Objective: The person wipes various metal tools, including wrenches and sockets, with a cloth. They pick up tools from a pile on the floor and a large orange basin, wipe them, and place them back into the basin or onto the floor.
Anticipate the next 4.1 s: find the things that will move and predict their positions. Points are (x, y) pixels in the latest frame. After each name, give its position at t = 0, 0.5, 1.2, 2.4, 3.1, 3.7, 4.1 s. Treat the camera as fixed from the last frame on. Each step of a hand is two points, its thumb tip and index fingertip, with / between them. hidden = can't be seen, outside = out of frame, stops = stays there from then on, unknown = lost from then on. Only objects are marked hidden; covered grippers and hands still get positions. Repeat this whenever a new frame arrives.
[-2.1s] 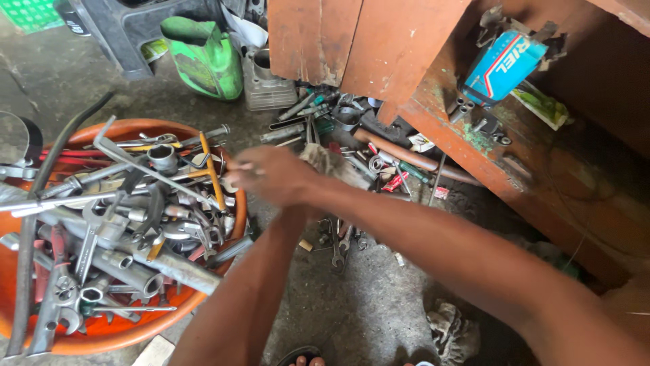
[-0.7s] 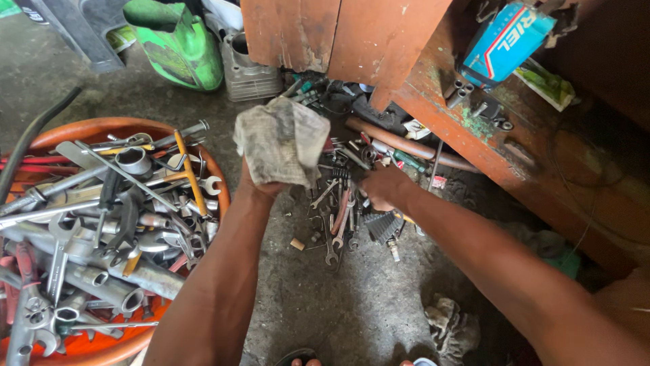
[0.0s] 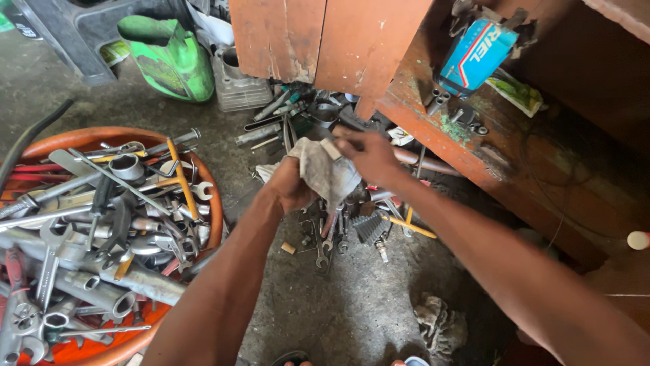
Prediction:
dirty grey cloth: (325, 171) (317, 181) (329, 183) (317, 174) (321, 177) (316, 175) (303, 179)
small chrome socket: (331, 149) (345, 178) hidden (355, 168) (349, 175) (345, 177) hidden
left hand: (314, 143)/(333, 149) (312, 154)/(323, 156) (322, 174)/(333, 166) (320, 166)/(326, 159) (320, 181)/(331, 162) (317, 176)/(327, 157) (299, 166)/(309, 159)
right hand: (342, 144)/(341, 135) (337, 189)/(338, 173) (361, 171)/(377, 172) (364, 160)/(360, 165) (356, 176)/(354, 175) (348, 170)/(355, 184) (338, 175)/(343, 169)

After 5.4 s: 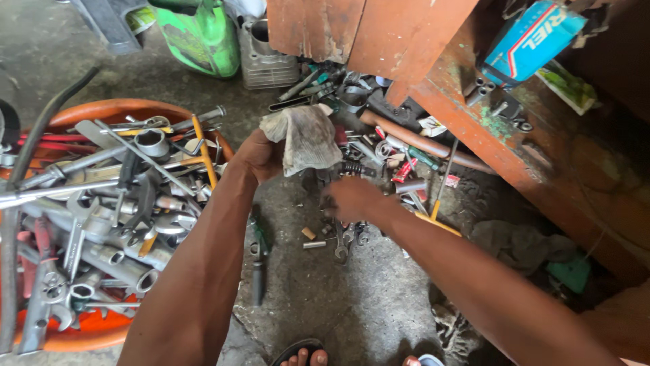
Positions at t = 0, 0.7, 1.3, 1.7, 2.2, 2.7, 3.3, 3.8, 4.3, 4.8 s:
dirty grey cloth: (304, 137) (284, 142) (263, 145) (264, 141) (271, 145) (299, 140) (346, 171) (352, 173) (347, 172) (345, 157)
green-handled screwdriver: (260, 238) (260, 238) (260, 238) hidden hidden hidden hidden hidden hidden (389, 174)
black-handled screwdriver: (258, 281) (258, 281) (258, 281) (258, 281) (277, 264) (358, 188) hidden hidden hidden hidden
left hand: (287, 121)/(306, 119) (267, 118)/(289, 122) (236, 113)/(267, 115) (237, 111)/(268, 112) (243, 117)/(272, 116) (274, 132)/(297, 125) (352, 133)/(362, 147) (352, 143)/(363, 150) (356, 154)/(365, 157) (342, 135)/(352, 136)
right hand: (329, 217)/(325, 206) (314, 243)/(309, 234) (245, 235)/(265, 227) (249, 243)/(272, 235) (266, 242)/(281, 233) (350, 157)/(362, 152) (373, 148)/(375, 153) (368, 178)/(369, 168) (368, 174)/(363, 172) (367, 155)/(370, 157)

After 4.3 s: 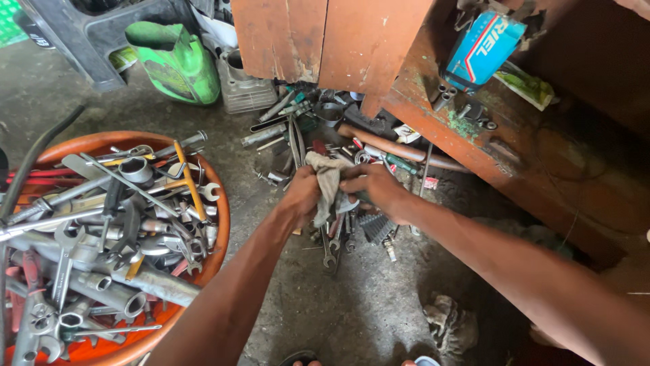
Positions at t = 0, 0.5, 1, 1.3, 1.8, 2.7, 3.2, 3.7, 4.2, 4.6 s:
dirty grey cloth: (327, 185) (325, 172) (298, 174) (319, 182) (332, 197) (330, 215) (348, 212) (339, 202) (315, 212) (343, 199)
left hand: (334, 167)/(343, 170) (321, 151)/(330, 151) (278, 139)/(305, 151) (307, 145)/(329, 154) (326, 159)/(340, 162) (296, 145)/(316, 168) (315, 154)/(338, 177) (304, 155)/(336, 165) (289, 156)/(321, 165) (318, 151)/(347, 169)
right hand: (345, 185)/(341, 183) (343, 167)/(346, 169) (344, 158)/(350, 155) (323, 163)/(327, 152) (335, 159)/(325, 174) (319, 152)/(317, 159) (333, 136)/(338, 139) (318, 142)/(326, 133) (304, 167)/(306, 154) (342, 140)/(347, 146)

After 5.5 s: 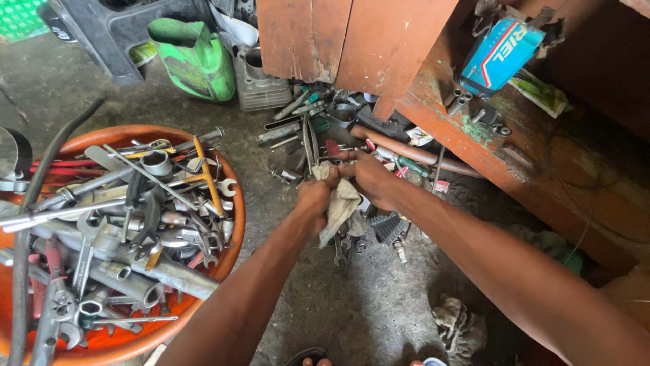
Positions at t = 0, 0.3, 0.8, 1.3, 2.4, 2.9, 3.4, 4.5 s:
dirty grey cloth: (337, 201) (335, 200) (317, 185) (313, 188) (300, 187) (306, 161) (308, 176) (340, 203)
green-handled screwdriver: hidden hidden (372, 200) (361, 175) (76, 269) stops
black-handled screwdriver: hidden hidden hidden (341, 166) (102, 204) stops
left hand: (336, 168)/(343, 177) (322, 161)/(334, 173) (294, 164)/(320, 152) (289, 166)/(312, 160) (274, 164)/(299, 159) (296, 153)/(315, 147) (303, 153)/(318, 149) (338, 163)/(347, 170)
right hand: (338, 168)/(334, 158) (343, 165)/(338, 163) (333, 175)/(332, 166) (317, 140)/(319, 155) (248, 134)/(246, 132) (385, 173)/(382, 170) (352, 205)/(366, 200) (364, 147)/(358, 166)

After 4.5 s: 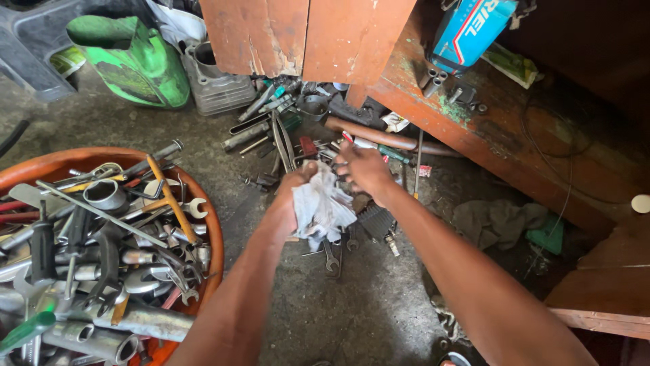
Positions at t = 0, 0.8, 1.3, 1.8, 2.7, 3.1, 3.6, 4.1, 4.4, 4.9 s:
dirty grey cloth: (322, 206) (344, 192) (333, 181) (327, 185) (356, 205) (356, 213) (355, 203) (368, 192) (374, 183) (375, 189)
small steel wrench: (339, 171) (359, 162) (350, 163) (340, 164) (343, 171) (341, 167) (339, 161) (328, 165) (348, 171) (350, 170)
left hand: (314, 163)/(325, 169) (320, 162)/(322, 158) (307, 152)/(316, 146) (295, 165)/(305, 165) (329, 158)/(356, 162) (346, 157)/(356, 155) (330, 145)/(336, 163) (307, 155)/(309, 157) (349, 178)/(335, 169) (344, 195)/(347, 184)
right hand: (341, 144)/(336, 164) (354, 174)/(357, 171) (339, 190)/(336, 171) (353, 174)/(355, 166) (351, 177)/(350, 174) (348, 176)/(345, 163) (346, 163)/(344, 162) (362, 170)/(359, 160) (372, 170)/(372, 152) (371, 169)/(367, 165)

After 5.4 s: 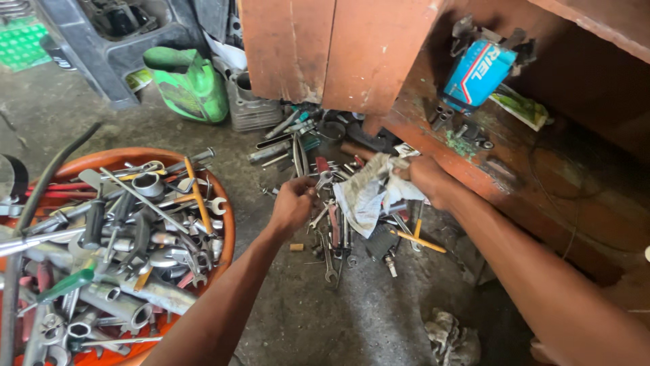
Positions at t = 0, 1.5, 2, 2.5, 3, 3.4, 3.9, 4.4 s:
dirty grey cloth: (374, 191) (357, 206) (364, 197) (370, 198) (375, 195) (370, 190) (371, 198) (383, 180)
long grey metal pliers: (300, 160) (300, 160) (300, 160) (300, 160) (309, 171) (326, 172) (307, 164) (307, 132)
left hand: (313, 188)/(318, 190) (248, 173)/(249, 172) (306, 187)/(295, 186) (320, 191)/(305, 189) (308, 194)/(300, 198) (322, 193)/(326, 181) (330, 189)/(326, 184) (318, 157)/(317, 156)
right hand: (394, 172)/(394, 172) (351, 185)/(353, 173) (375, 165)/(373, 171) (385, 175)/(394, 197) (388, 170)/(384, 174) (379, 159)/(362, 156) (372, 189)/(368, 188) (414, 151)/(404, 149)

